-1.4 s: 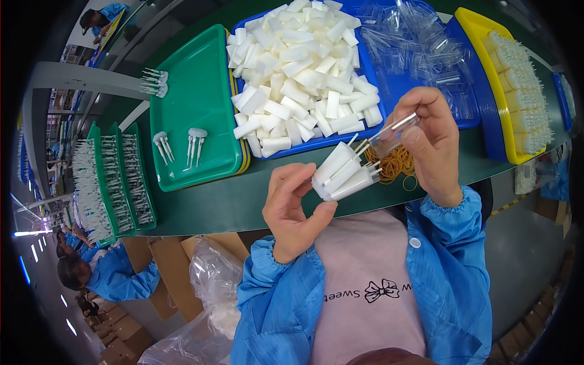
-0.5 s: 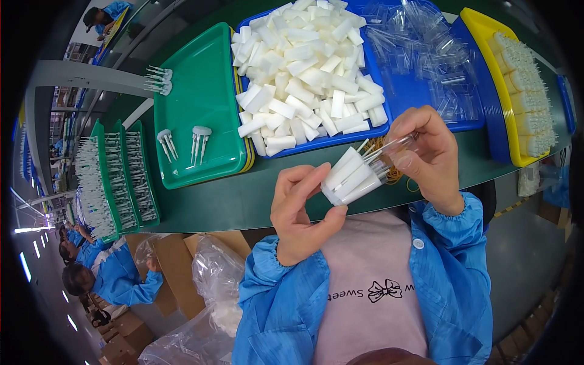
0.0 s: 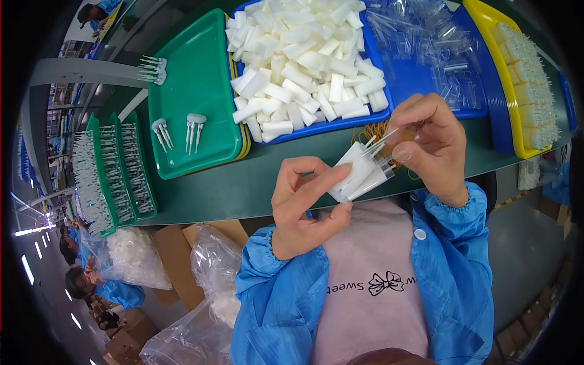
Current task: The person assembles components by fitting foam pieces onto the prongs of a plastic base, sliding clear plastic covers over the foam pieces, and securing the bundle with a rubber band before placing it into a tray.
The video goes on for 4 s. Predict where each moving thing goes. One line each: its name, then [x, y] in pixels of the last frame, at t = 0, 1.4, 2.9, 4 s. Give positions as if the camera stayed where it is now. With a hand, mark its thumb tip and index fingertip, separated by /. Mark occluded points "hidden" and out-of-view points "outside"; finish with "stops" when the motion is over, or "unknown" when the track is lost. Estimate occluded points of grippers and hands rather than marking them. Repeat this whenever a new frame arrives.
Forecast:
pronged base with white foam pieces: [357, 174] [355, 157] [349, 148] [354, 154]
left hand: [343, 202]/[345, 168] [336, 189]/[323, 145] [325, 168]/[319, 131] [344, 183]/[324, 151]
right hand: [391, 155]/[396, 120] [405, 138]/[406, 120] [394, 74]/[389, 54] [424, 86]/[406, 80]

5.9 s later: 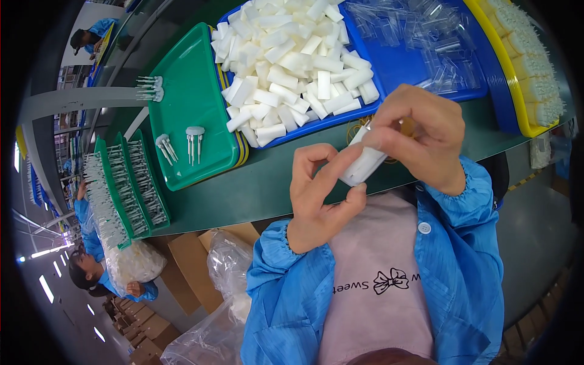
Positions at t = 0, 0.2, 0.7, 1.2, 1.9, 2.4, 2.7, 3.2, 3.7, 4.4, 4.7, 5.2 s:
pronged base with white foam pieces: [362, 161] [366, 163] [352, 164] [358, 184] [358, 184] [353, 152] [351, 148] [357, 160] [355, 155] [336, 136] [339, 139] [345, 145]
clear plastic cover: [385, 144] [387, 150] [399, 185] [406, 210] [406, 208] [393, 160] [388, 140] [380, 149] [371, 149] hidden hidden hidden
left hand: [359, 188]/[357, 149] [355, 193]/[356, 161] [339, 193]/[349, 179] [352, 204]/[374, 209] [350, 204]/[360, 208] [341, 180]/[319, 158] [342, 182]/[322, 148] [348, 193]/[329, 154] [348, 186]/[330, 150] [310, 162]/[309, 131] [312, 164]/[309, 132] [337, 176]/[316, 145]
right hand: [363, 132]/[376, 124] [381, 142]/[383, 131] [406, 189]/[406, 169] [411, 213]/[415, 206] [411, 209]/[415, 202] [416, 167]/[422, 141] [405, 142]/[406, 121] [392, 164]/[397, 146] [379, 168]/[380, 148] [376, 38]/[350, 13] [383, 62]/[370, 43] [400, 85]/[395, 72]

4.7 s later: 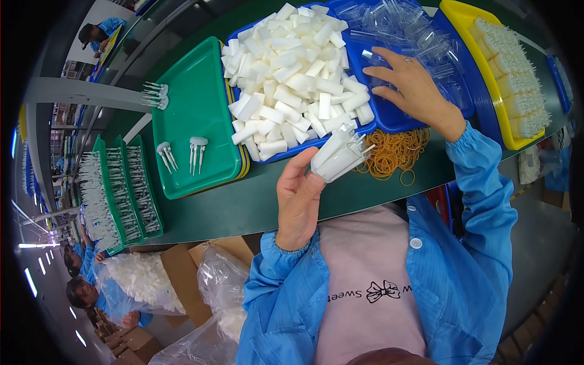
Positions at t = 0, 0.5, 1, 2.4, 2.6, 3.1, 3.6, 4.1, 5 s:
pronged base with white foam pieces: [339, 154] [344, 160] [343, 164] [358, 179] [353, 177] [350, 182] [350, 194] [352, 185] [361, 187]
clear plastic cover: hidden [384, 121] [379, 141] [385, 168] [391, 174] [391, 186] [377, 217] stops
left hand: [313, 177]/[311, 147] [335, 188]/[317, 159] [336, 195]/[311, 164] [345, 213]/[348, 182] [344, 210]/[343, 179] [344, 220]/[320, 138] [349, 218]/[359, 146] [350, 204]/[362, 146] [364, 207]/[373, 135]
right hand: [380, 86]/[369, 68] [395, 106]/[392, 95] [391, 140]/[389, 124] [393, 180]/[397, 145] [388, 189]/[401, 162] [393, 204]/[398, 180] [387, 228]/[387, 228] [387, 229]/[385, 234] [391, 234]/[392, 229]

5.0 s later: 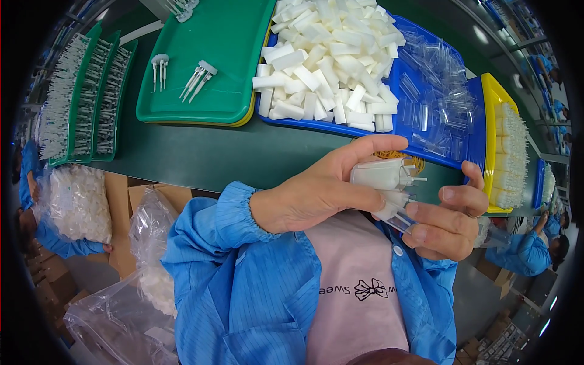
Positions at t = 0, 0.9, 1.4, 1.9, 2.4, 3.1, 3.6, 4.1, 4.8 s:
pronged base with white foam pieces: [380, 185] [371, 157] [359, 164] [355, 162] [346, 158] [280, 140] [304, 154] [332, 171] [350, 193]
yellow rubber band: hidden hidden hidden hidden hidden hidden hidden [354, 160] [361, 170]
left hand: [383, 205]/[402, 145] [366, 123]/[390, 140] [357, 130]/[385, 141] [363, 144]/[381, 145] [361, 140]/[375, 135] [319, 146]/[305, 110] [337, 168]/[329, 138] [360, 191]/[356, 157] [357, 207]/[357, 184]
right hand: [406, 237]/[413, 232] [366, 197]/[399, 97] [358, 184]/[362, 109] [357, 186]/[351, 120] [354, 183]/[342, 127] [366, 160]/[361, 157] [362, 163]/[358, 161] [360, 158]/[358, 147] [377, 155]/[371, 116]

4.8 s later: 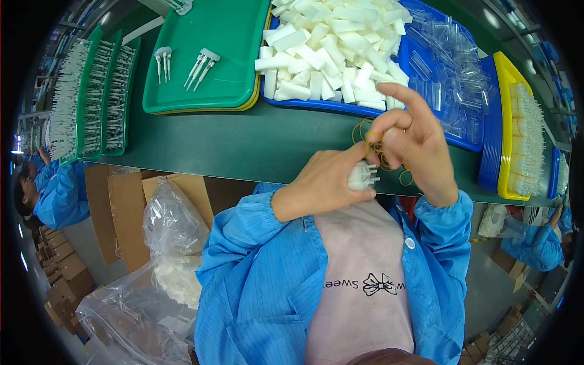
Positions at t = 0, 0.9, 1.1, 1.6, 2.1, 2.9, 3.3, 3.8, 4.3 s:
pronged base with white foam pieces: [362, 176] [340, 154] [331, 151] [368, 178] [355, 152] [372, 180] [370, 179] [364, 160] [357, 159]
yellow rubber band: [372, 151] [371, 171] [363, 184] [359, 164] [356, 146] [371, 187] [368, 187] [362, 167] [356, 169]
left hand: [370, 191]/[370, 167] [363, 181]/[359, 149] [318, 124]/[345, 130] [372, 167]/[367, 115] [350, 167]/[340, 109] [352, 219]/[337, 122] [348, 218]/[345, 125] [346, 178]/[331, 101] [347, 153]/[343, 115]
right hand: [387, 133]/[379, 93] [390, 190]/[391, 172] [386, 250]/[387, 240] [352, 190]/[354, 148] [363, 196]/[389, 123] [374, 210]/[384, 149] [369, 207]/[385, 151] [366, 197]/[385, 136] [355, 195]/[379, 133]

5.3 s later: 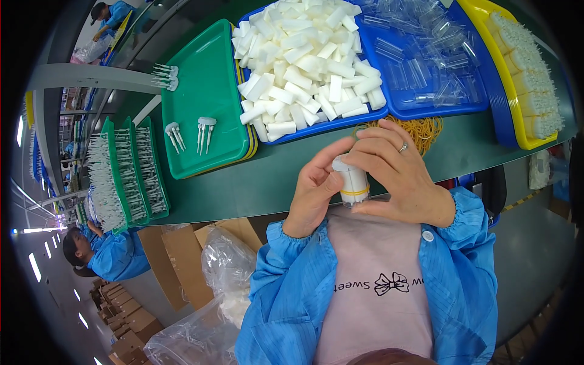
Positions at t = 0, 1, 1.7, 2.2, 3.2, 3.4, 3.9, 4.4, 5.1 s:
pronged base with white foam pieces: [352, 181] [354, 171] [371, 172] [510, 144] hidden [503, 6] [511, 20] hidden hidden
yellow rubber band: [354, 193] [357, 175] [376, 174] [521, 146] hidden hidden hidden hidden hidden
white pronged plastic base: [205, 131] [205, 131] [205, 131] [205, 131] [208, 125] [200, 133] [207, 128] [233, 155] [291, 179]
left hand: [343, 176]/[345, 140] [342, 165]/[350, 130] [352, 183]/[354, 146] [216, 144]/[206, 132] [208, 140]/[199, 119] [205, 148]/[198, 132] [207, 146]/[199, 137] [242, 174]/[231, 170] [294, 198]/[285, 191]
right hand: [360, 209]/[346, 162] [355, 215]/[348, 156] [378, 194]/[372, 159] [522, 155]/[522, 126] unknown

